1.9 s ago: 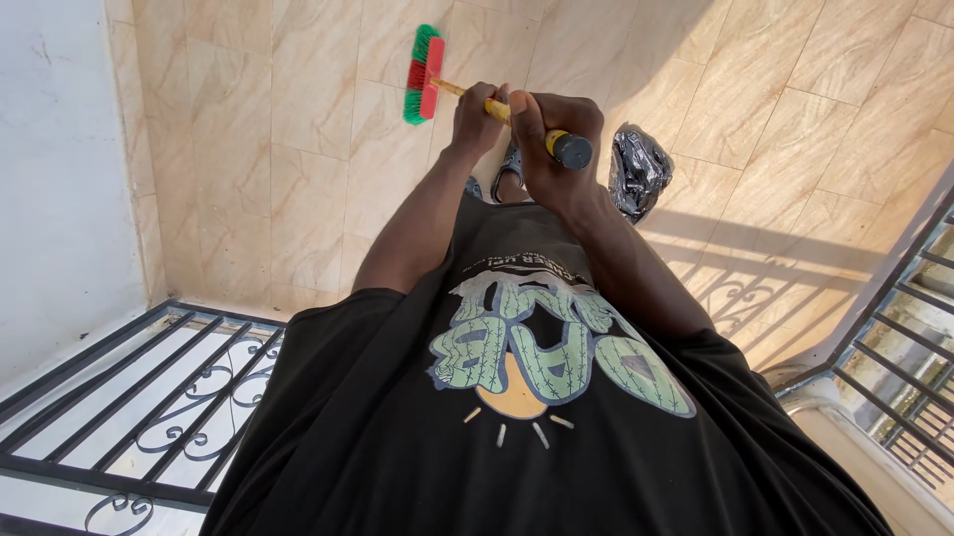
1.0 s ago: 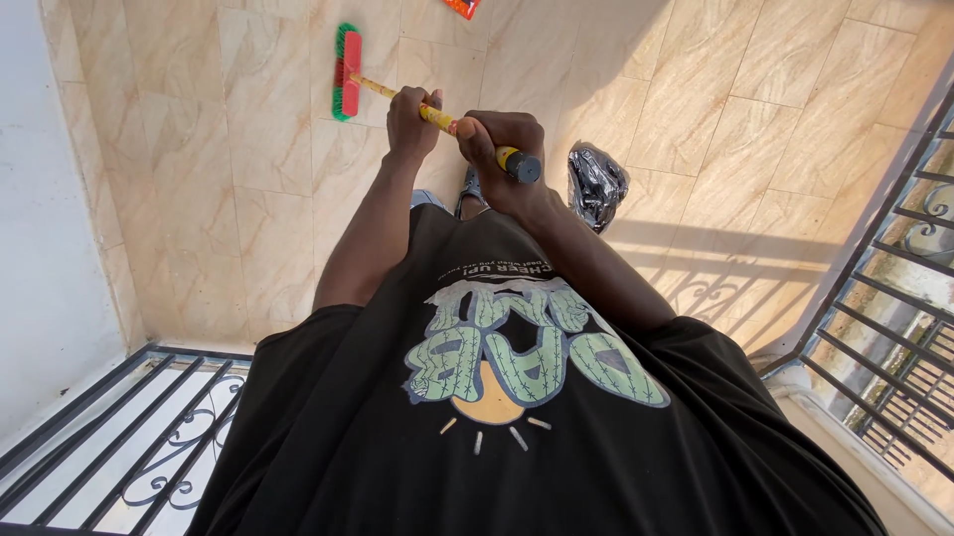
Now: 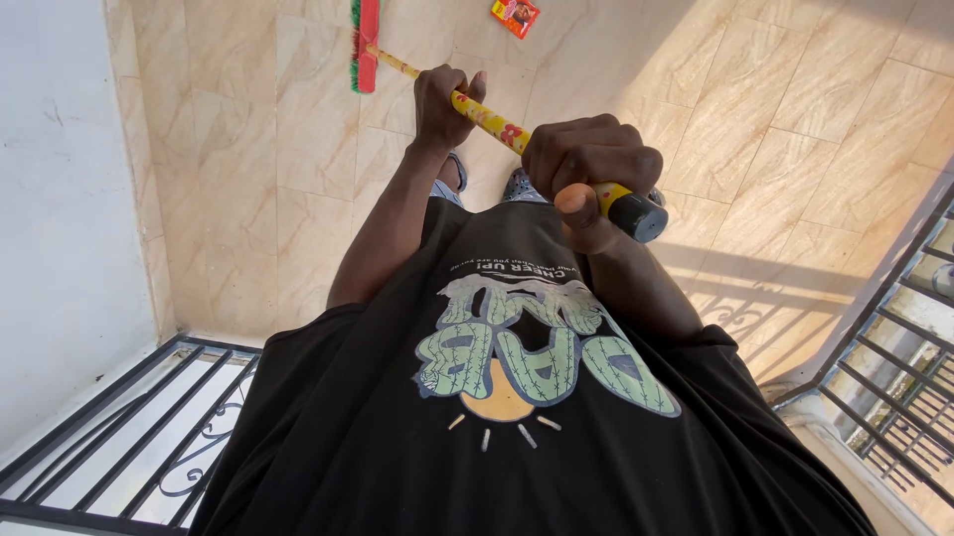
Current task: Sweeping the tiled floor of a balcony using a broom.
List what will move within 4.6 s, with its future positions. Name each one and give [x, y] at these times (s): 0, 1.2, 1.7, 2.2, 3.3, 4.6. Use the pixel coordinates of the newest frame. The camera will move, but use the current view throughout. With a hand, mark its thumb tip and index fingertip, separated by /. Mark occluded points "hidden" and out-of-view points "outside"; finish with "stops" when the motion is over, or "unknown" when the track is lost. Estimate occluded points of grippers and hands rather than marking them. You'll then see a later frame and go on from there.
broom with yellow handle and red-green head: [417, 74] outside outside outside outside outside
left hand: [485, 74]/[455, 102] outside/[425, 15] outside outside outside outside
right hand: [564, 197]/[569, 202] outside outside outside outside unknown

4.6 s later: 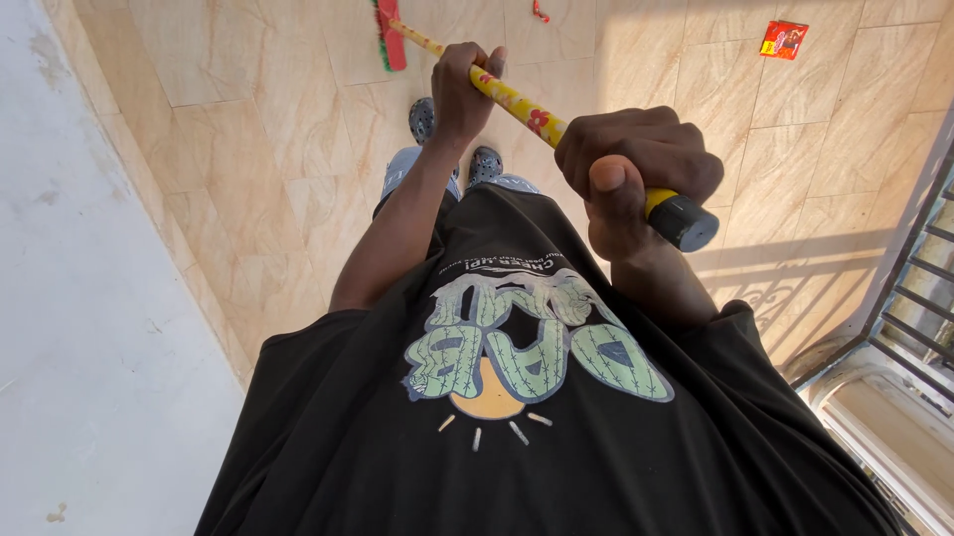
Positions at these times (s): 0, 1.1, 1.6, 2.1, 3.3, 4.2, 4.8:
broom with yellow handle and red-green head: [443, 51] outside outside outside outside outside outside
left hand: [505, 52]/[481, 79] outside outside outside outside outside outside
right hand: [604, 175]/[597, 197] outside outside outside outside unknown

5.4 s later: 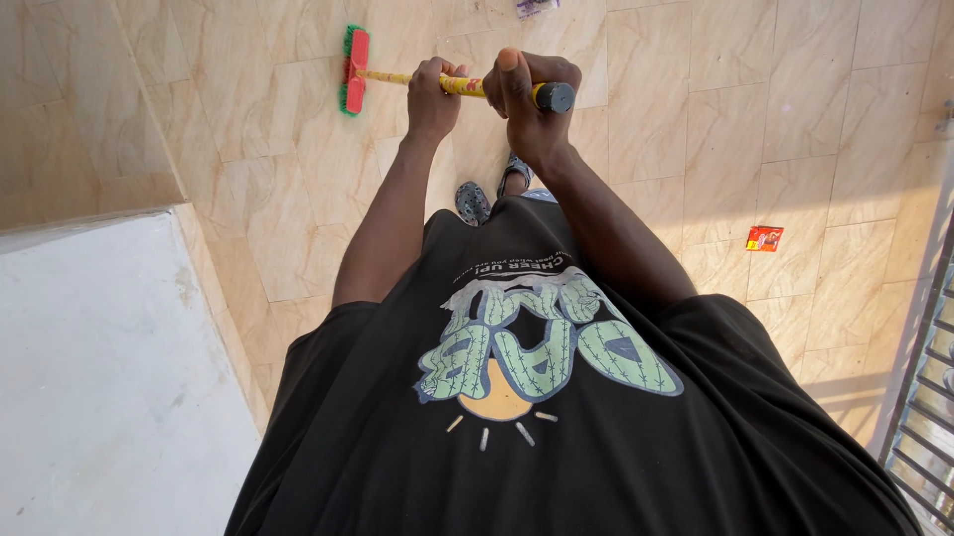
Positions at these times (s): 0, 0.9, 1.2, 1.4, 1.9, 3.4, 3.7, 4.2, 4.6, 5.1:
broom with yellow handle and red-green head: [410, 80] outside [573, 13] [620, 15] outside outside outside outside outside outside
left hand: [468, 64]/[452, 80] [682, 20]/[648, 27] [602, 36]/[579, 61] [638, 48]/[613, 71] outside/[630, 5] outside outside outside outside outside
right hand: [517, 60]/[512, 108] outside outside outside outside outside outside outside outside outside

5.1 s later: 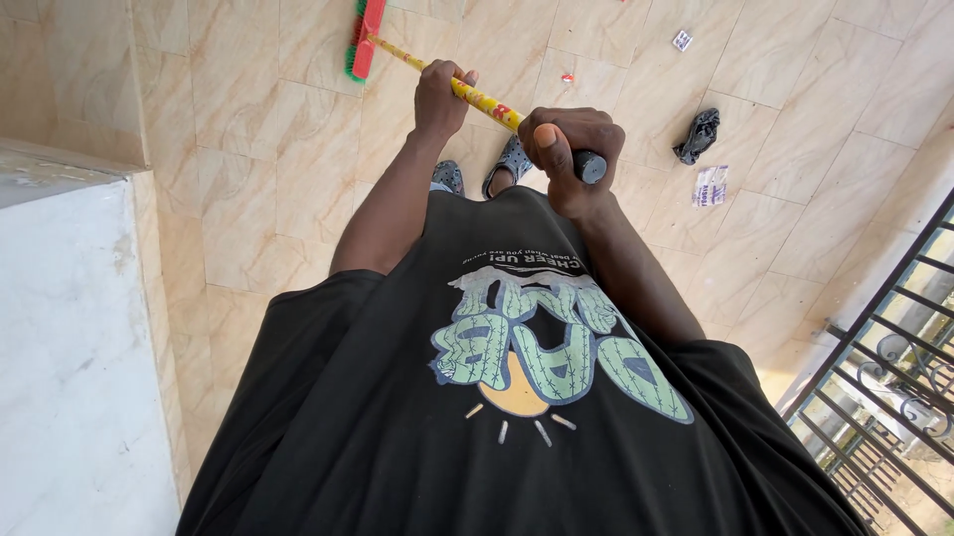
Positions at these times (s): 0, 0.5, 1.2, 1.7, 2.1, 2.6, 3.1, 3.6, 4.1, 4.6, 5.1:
broom with yellow handle and red-green head: [422, 67] [552, 65] [681, 69] [583, 54] [693, 94] outside outside outside outside outside outside
left hand: [474, 73]/[457, 84] [579, 81]/[558, 97] [679, 111]/[641, 114] [579, 77]/[561, 83] [676, 121]/[659, 119] [637, 34]/[630, 26] outside outside outside outside outside
right hand: [542, 132]/[548, 168] [709, 90]/[673, 147] outside/[860, 219] [733, 106]/[717, 159] [842, 135]/[821, 199] outside/[861, 144] outside outside outside outside outside

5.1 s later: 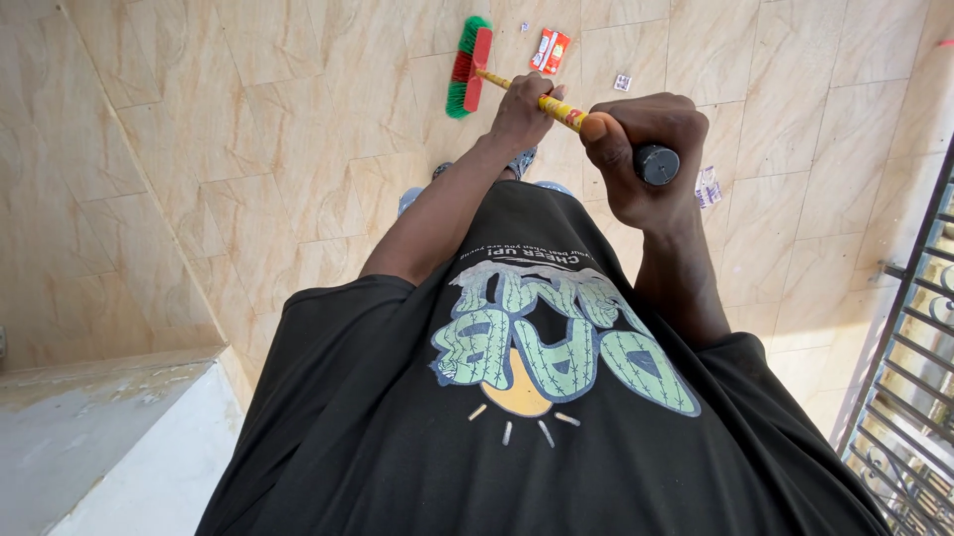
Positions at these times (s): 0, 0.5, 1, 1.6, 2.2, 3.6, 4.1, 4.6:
broom with yellow handle and red-green head: [510, 85] [505, 23] [544, 9] outside [601, 19] outside outside outside
left hand: [560, 88]/[544, 100] [558, 35]/[531, 51] [569, 28]/[559, 30] [745, 32]/outside [619, 38]/[601, 45] outside outside outside
right hand: [589, 116]/[610, 161] [751, 38]/[708, 92] outside/[706, 53] outside outside/[823, 52] outside outside outside

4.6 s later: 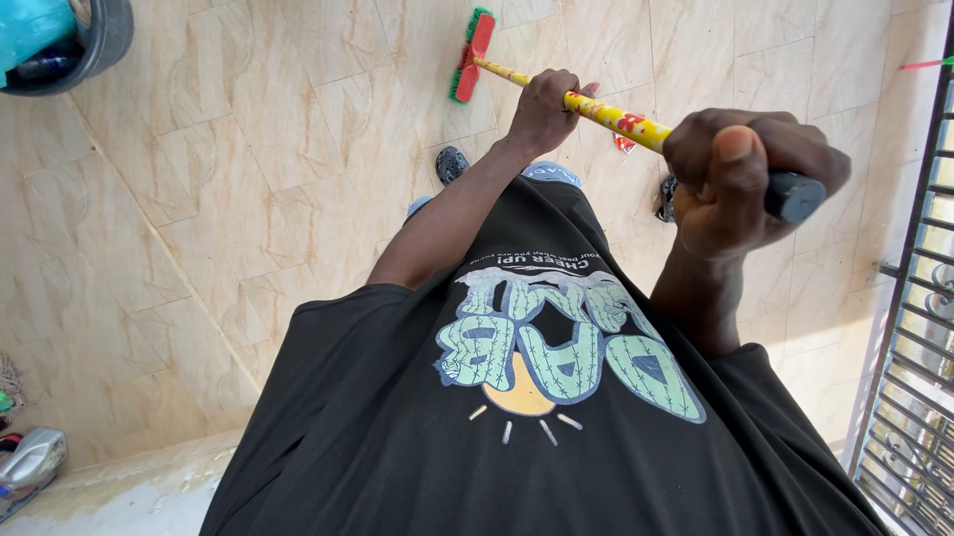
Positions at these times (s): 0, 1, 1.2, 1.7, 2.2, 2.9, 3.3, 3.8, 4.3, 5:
broom with yellow handle and red-green head: [528, 82] [377, 100] [424, 61] outside outside outside outside outside outside outside
left hand: [593, 85]/[563, 103] [422, 85]/[414, 97] [460, 49]/[455, 63] outside outside outside outside outside outside outside
right hand: [729, 150]/[731, 146] [473, 87]/[513, 102] [524, 47]/[578, 51] outside outside outside outside outside outside outside

